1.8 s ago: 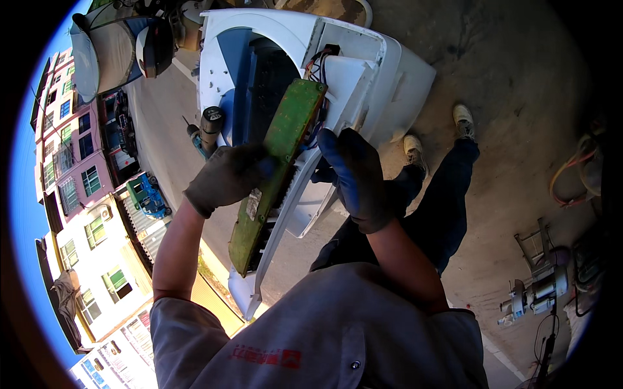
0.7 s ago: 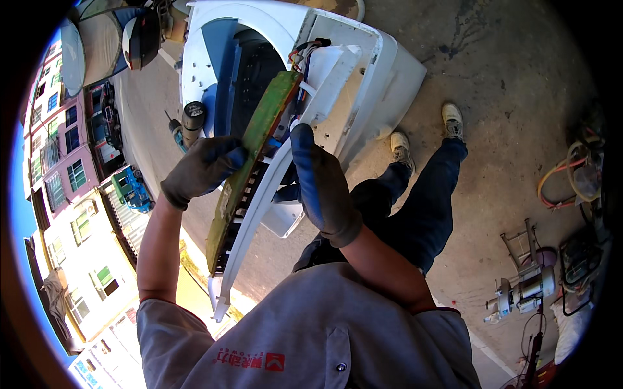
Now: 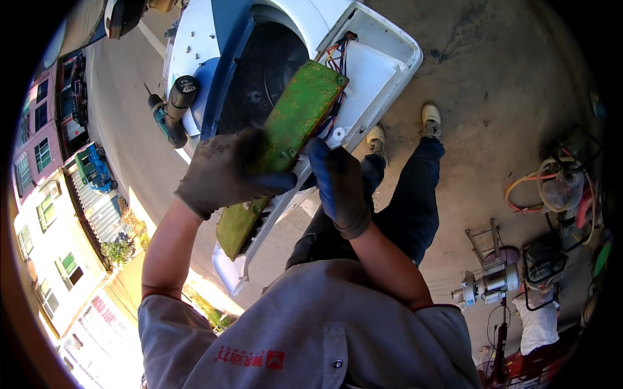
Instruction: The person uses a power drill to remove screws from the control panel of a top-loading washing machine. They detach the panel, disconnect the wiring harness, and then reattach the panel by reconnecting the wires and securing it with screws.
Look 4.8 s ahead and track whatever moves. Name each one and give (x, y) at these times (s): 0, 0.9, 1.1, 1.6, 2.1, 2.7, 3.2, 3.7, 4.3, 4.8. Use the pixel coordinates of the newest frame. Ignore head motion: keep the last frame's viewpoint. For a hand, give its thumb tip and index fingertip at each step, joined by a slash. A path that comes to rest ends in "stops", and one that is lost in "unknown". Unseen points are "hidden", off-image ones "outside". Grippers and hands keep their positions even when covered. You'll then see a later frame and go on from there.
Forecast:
green circuit board: (277, 156) (293, 158) (293, 157) (294, 162) (304, 169) (294, 166) (311, 172) (315, 171) (313, 176) (303, 201)
white plastic control panel: (298, 179) (310, 173) (338, 147) (336, 155) (338, 174) (334, 160) (356, 163) (356, 161) (357, 164) (345, 221)
left hand: (285, 182)/(262, 141) (303, 194)/(272, 150) (305, 194)/(273, 152) (284, 127)/(284, 119) (297, 146)/(305, 132) (304, 119)/(309, 145) (313, 132)/(318, 158) (327, 143)/(324, 159) (328, 159)/(341, 161) (291, 177)/(329, 180)
right hand: (311, 142)/(309, 166) (322, 147)/(315, 139) (306, 146)/(312, 128) (307, 154)/(314, 134) (340, 189)/(351, 173) (353, 120)/(367, 94) (371, 116)/(387, 90) (392, 112)/(390, 77) (389, 111)/(391, 78) (389, 109)/(364, 65)

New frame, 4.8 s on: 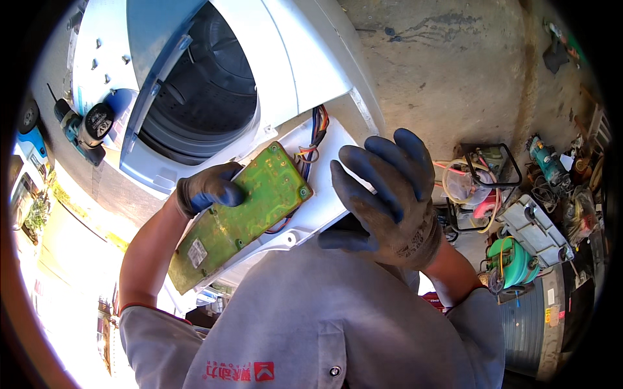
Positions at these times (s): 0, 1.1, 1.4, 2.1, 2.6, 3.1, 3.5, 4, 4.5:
green circuit board: (238, 218) (246, 211) (250, 209) (260, 208) (274, 196) (265, 171) (254, 170) stops
white plastic control panel: (277, 239) (262, 241) (263, 237) (270, 235) (283, 223) (268, 200) (259, 203) stops
teal cordless drill: (82, 131) (82, 131) (82, 131) (82, 131) (82, 131) (82, 131) (82, 131) (104, 117) hidden
left hand: (228, 201)/(256, 181) (246, 154)/(278, 166) (231, 208)/(244, 191) (246, 199)/(257, 176) (263, 218)/(244, 184) (249, 192)/(233, 170) (157, 198)/(179, 173) (183, 204)/(182, 184) (202, 205)/(210, 186)
right hand: (340, 209)/(334, 172) (298, 209)/(270, 189) (294, 209)/(270, 192) (300, 206)/(281, 191) (303, 204)/(276, 189) (302, 197)/(274, 175) (223, 187)/(171, 139) (104, 97)/(100, 79) (100, 318)/(29, 244)

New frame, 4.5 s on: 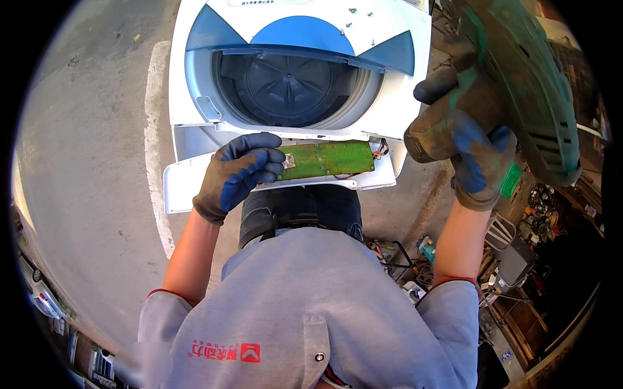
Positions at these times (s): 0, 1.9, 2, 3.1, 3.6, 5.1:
teal cordless drill: (506, 92) (432, 160) (429, 157) (376, 136) (356, 127) (361, 119)
small metal screw: hidden (321, 189) (318, 185) hidden (309, 176) (308, 177)
left hand: (258, 151)/(273, 142) (324, 202)/(324, 186) (323, 201)/(323, 182) (313, 186)/(309, 166) (300, 187)/(307, 185) (300, 196)/(305, 194)
right hand: (444, 109)/(451, 65) (457, 193)/(433, 148) (451, 190)/(428, 146) (405, 162)/(376, 123) (394, 151)/(360, 113) (401, 140)/(361, 103)

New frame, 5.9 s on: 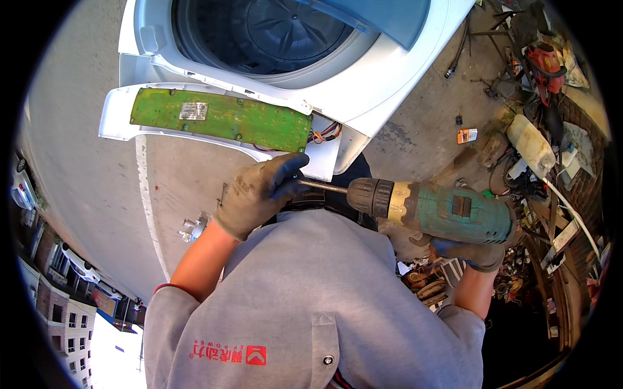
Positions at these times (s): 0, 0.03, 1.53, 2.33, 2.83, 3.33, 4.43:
green circuit board: (220, 117) (220, 117) (220, 117) (220, 117) (220, 117) (220, 117) (207, 112)
white plastic control panel: (218, 141) (218, 141) (217, 135) (220, 130) (220, 131) (220, 132) (205, 138)
teal cordless drill: (443, 210) (443, 211) (403, 142) (389, 120) (384, 112) (377, 119) (420, 149)
small metal screw: (298, 181) (297, 181) hidden (299, 146) (300, 144) (302, 145) (289, 156)
left hand: (292, 186)/(299, 160) (293, 186)/(301, 161) (304, 165)/(310, 131) (283, 162)/(278, 142) (279, 147)/(284, 146) (271, 146)/(278, 152) (153, 118)/(164, 95)
right hand: (430, 250)/(449, 197) (430, 252)/(450, 195) (409, 193)/(409, 134) (403, 174)/(389, 109) (399, 170)/(387, 105) (404, 167)/(375, 107) (421, 177)/(403, 144)

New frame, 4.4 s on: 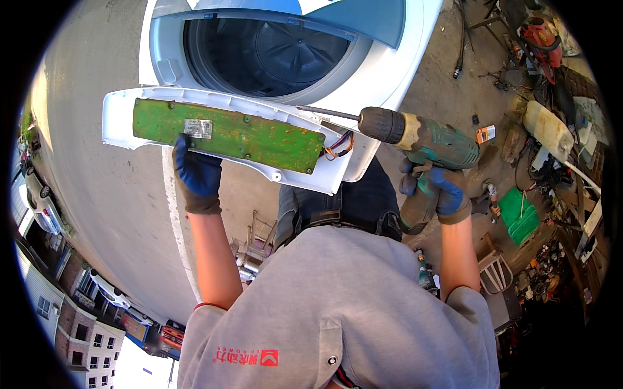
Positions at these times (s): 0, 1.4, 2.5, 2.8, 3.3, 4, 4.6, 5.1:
teal cordless drill: (430, 144) (444, 174) (433, 231) (430, 243) (422, 248) (423, 251) (407, 252) (399, 225)
small metal screw: hidden outside (304, 171) (306, 171) (306, 170) hidden hidden hidden
left hand: (177, 141)/(185, 120) (310, 13)/outside (280, 160)/(298, 162) (293, 181)/(295, 170) (294, 183)/(296, 166) (311, 181)/(304, 170) (322, 158)/(325, 145) (324, 158)/(336, 131)
right hand: (435, 171)/(414, 143) (440, 203)/(430, 165) (424, 261)/(426, 219) (414, 275)/(423, 225) (404, 282)/(415, 240) (405, 288)/(427, 250) (394, 278)/(416, 244) (385, 263)/(414, 202)

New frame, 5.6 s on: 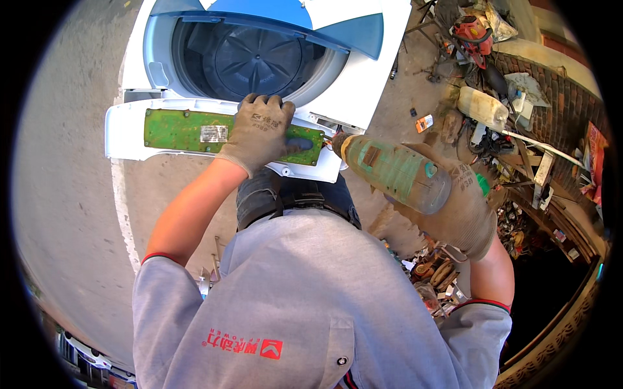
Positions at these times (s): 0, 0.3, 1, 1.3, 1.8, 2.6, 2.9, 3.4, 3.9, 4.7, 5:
white plastic control panel: (214, 156) (211, 155) (209, 156) (211, 156) (245, 160) (245, 160) (245, 160) (245, 160) (179, 158) (219, 157) (218, 158)
teal cordless drill: (394, 172) (394, 172) (392, 170) (391, 168) (428, 189) (409, 188) (397, 185) (388, 181) (355, 125) (329, 123) (326, 120)
small metal screw: hidden hidden hidden hidden (294, 0) (271, 98) (264, 147) hidden hidden hidden hidden
left hand: (299, 144)/(285, 108) (301, 148)/(285, 111) (303, 149)/(284, 113) (299, 150)/(284, 114) (299, 14)/outside (249, 129)/(256, 116) (261, 154)/(272, 124) (260, 156)/(272, 131) (266, 144)/(275, 106) (255, 138)/(245, 106) (258, 134)/(248, 99)
right hand: (402, 198)/(400, 152) (402, 195)/(400, 149) (400, 193)/(398, 148) (402, 192)/(396, 148) (415, 222)/(429, 190) (406, 230)/(411, 195) (398, 226)/(401, 191) (382, 228)/(389, 188) (352, 166)/(357, 121) (337, 166)/(332, 98) (335, 164)/(330, 101)

